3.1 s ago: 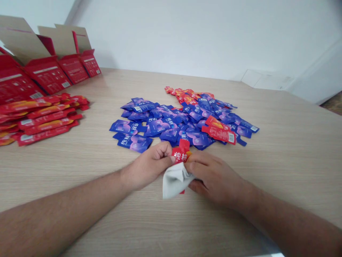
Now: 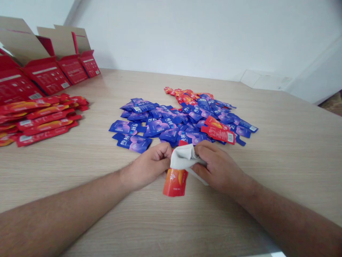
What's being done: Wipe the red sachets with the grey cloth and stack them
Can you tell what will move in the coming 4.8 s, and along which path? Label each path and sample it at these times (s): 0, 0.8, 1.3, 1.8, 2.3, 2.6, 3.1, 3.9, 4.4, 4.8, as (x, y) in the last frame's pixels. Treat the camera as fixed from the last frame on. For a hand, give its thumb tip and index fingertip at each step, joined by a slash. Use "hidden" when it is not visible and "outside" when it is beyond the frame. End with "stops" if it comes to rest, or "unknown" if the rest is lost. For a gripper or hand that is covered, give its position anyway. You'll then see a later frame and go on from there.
grey cloth: (184, 158) (177, 179) (181, 165) (175, 184) (179, 169) (178, 174) (186, 153) (173, 199) (206, 145) (201, 169)
red sachet: (176, 177) (179, 157) (175, 182) (179, 159) (180, 152) (180, 154) (176, 174) (178, 165) (175, 166) (163, 174)
left hand: (179, 161)/(169, 162) (179, 158)/(170, 161) (180, 159)/(169, 160) (180, 158)/(170, 160) (179, 159)/(170, 160) (179, 159)/(169, 161) (179, 160)/(170, 161) (179, 159)/(170, 161) (176, 153)/(169, 152) (179, 164)/(177, 162)
right hand: (191, 163)/(193, 162) (189, 176)/(185, 173) (189, 171)/(187, 167) (189, 180)/(184, 176) (189, 171)/(187, 167) (188, 172)/(186, 168) (192, 161)/(194, 160) (186, 189)/(180, 186) (202, 138)/(198, 139) (202, 173)/(184, 156)

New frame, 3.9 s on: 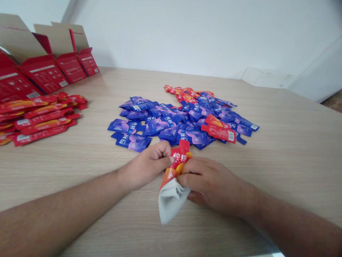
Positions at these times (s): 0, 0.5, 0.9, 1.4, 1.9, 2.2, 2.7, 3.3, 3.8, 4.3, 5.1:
grey cloth: (172, 199) (205, 144) (200, 169) (198, 165) (197, 164) (191, 150) (178, 174) (183, 159) (190, 149) (188, 152) (184, 157)
red sachet: (177, 165) (174, 166) (162, 174) (178, 171) (180, 173) (180, 171) (181, 154) (177, 176) (178, 169) (179, 173) (178, 175)
left hand: (178, 159)/(169, 161) (175, 152)/(168, 152) (178, 164)/(176, 162) (176, 151)/(174, 155) (178, 160)/(172, 164) (178, 159)/(172, 163) stops
right hand: (186, 189)/(179, 186) (202, 137)/(198, 138) (201, 173)/(183, 155) (191, 164)/(187, 155) (190, 160)/(189, 155) (198, 155)/(197, 152) (192, 169)/(189, 167) (192, 163)/(193, 161) (194, 157)/(197, 156) (194, 154)/(198, 153) (193, 162)/(193, 159)

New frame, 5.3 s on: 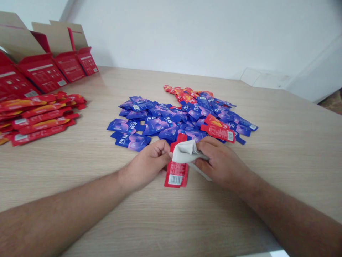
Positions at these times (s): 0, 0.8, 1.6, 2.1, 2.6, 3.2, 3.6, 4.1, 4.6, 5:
grey cloth: (186, 153) (178, 174) (178, 175) (182, 161) (182, 163) (178, 174) (179, 169) (184, 157) (180, 169) (183, 160)
red sachet: (177, 168) (178, 153) (178, 153) (175, 176) (175, 178) (180, 153) (180, 150) (175, 173) (179, 150) (175, 176)
right hand: (193, 161)/(193, 159) (191, 174)/(187, 170) (190, 174)/(186, 170) (192, 168)/(190, 164) (191, 165)/(191, 162) (191, 171)/(188, 168) (190, 170)/(189, 167) (192, 166)/(191, 163) (191, 169)/(191, 167) (191, 166)/(190, 163)

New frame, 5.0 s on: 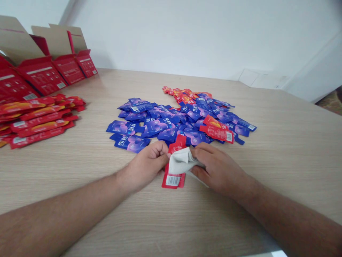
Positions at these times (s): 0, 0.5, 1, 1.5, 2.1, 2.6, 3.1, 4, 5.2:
grey cloth: (182, 161) (178, 174) (182, 161) (178, 173) (183, 158) (199, 155) (197, 161) (199, 163) (194, 181)
red sachet: (174, 177) (179, 153) (174, 177) (178, 152) (174, 173) (160, 148) (41, 113) hidden hidden
left hand: (174, 156)/(168, 159) (174, 155)/(168, 160) (174, 154)/(168, 159) (175, 155)/(168, 160) (175, 156)/(168, 160) (158, 140)/(151, 139) (20, 111)/(20, 112) (3, 105)/(4, 108) (188, 130)/(192, 131)
right hand: (190, 167)/(189, 164) (190, 172)/(189, 171) (191, 167)/(190, 165) (190, 172)/(188, 169) (191, 166)/(191, 163) (195, 150)/(198, 148) (194, 157)/(202, 158) (195, 159)/(199, 157) (189, 182)/(193, 177)

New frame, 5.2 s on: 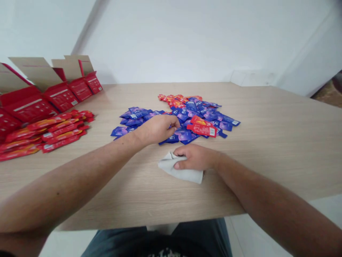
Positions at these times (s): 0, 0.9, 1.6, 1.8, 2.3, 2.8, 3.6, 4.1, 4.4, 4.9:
grey cloth: (179, 168) (174, 171) (178, 167) (177, 169) (180, 157) (172, 146) (165, 167) (170, 154) (167, 163) (172, 151)
red sachet: (203, 130) (197, 125) (158, 157) (162, 167) (166, 154) (170, 161) (169, 149) (167, 165) (169, 146) (167, 162)
left hand: (173, 129)/(177, 130) (186, 121)/(185, 123) (161, 138)/(156, 143) (166, 144)/(163, 149) (166, 145)/(162, 148) (169, 152)/(165, 153) (167, 148)/(163, 152) stops
right hand: (174, 169)/(179, 166) (173, 174)/(176, 169) (175, 171)/(176, 169) (170, 169)/(174, 167) (173, 153)/(178, 152) (181, 150)/(178, 146) (178, 163)/(173, 162) (179, 158)/(175, 155) (179, 162)/(174, 159) (181, 156)/(177, 153)

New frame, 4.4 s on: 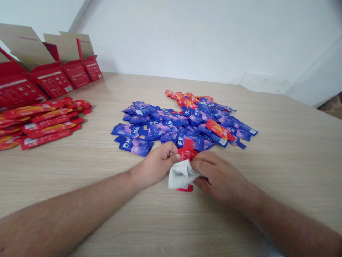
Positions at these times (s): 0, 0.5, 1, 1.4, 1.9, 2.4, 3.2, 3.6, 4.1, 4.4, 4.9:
grey cloth: (181, 175) (188, 160) (180, 183) (180, 178) (188, 159) (181, 177) (185, 168) (195, 155) (192, 161) (191, 162) (192, 158)
red sachet: (186, 155) (183, 176) (185, 159) (186, 156) (183, 175) (186, 156) (181, 183) (184, 177) (182, 184) (182, 184) (182, 176)
left hand: (182, 156)/(176, 160) (182, 156)/(176, 159) (182, 155)/(176, 159) (181, 156)/(176, 159) (182, 156)/(176, 159) (181, 156)/(176, 160) (185, 158)/(178, 161) (187, 163)/(180, 164) (188, 169)/(185, 168) (187, 169)/(184, 167) (184, 160)/(178, 161)
right hand: (196, 175)/(190, 171) (197, 168)/(194, 163) (195, 178)/(191, 176) (195, 177)/(191, 174) (198, 167)/(195, 163) (195, 178)/(192, 175) (196, 170)/(193, 166) (198, 161)/(199, 158) (197, 163)/(200, 161) (197, 163)/(200, 162) (195, 166)/(198, 165)

